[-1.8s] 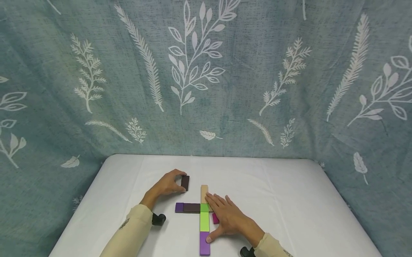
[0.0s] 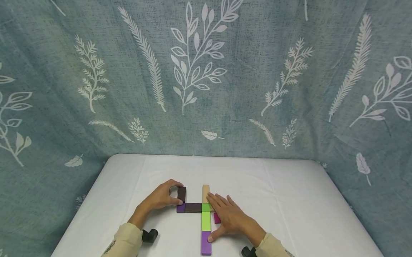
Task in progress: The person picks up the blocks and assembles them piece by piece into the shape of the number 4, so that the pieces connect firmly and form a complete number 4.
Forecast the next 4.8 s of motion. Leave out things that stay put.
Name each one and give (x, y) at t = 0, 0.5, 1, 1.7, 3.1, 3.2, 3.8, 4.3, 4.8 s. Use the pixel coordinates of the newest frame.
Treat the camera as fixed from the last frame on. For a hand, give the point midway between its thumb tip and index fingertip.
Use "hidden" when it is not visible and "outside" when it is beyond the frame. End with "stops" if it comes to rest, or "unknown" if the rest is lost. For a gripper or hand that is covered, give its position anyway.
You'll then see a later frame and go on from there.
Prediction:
left hand: (189, 192) (189, 193) (189, 193) (189, 192) (190, 191) (190, 191) (201, 198) (212, 204) (221, 211)

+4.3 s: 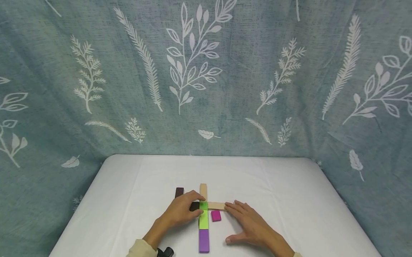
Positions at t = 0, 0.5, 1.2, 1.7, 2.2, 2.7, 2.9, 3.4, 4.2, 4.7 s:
magenta cube block: (216, 216) (216, 216) (217, 215) (216, 215) (216, 215) (214, 214) (212, 211) (207, 206) (189, 194) (182, 188)
left hand: (209, 203) (218, 209) (222, 213) (222, 213) (221, 212) (220, 211) (218, 208) (212, 204) (195, 192) (188, 186)
right hand: (229, 218) (230, 218) (230, 218) (230, 219) (230, 219) (229, 218) (229, 218) (229, 217) (216, 212) (210, 213)

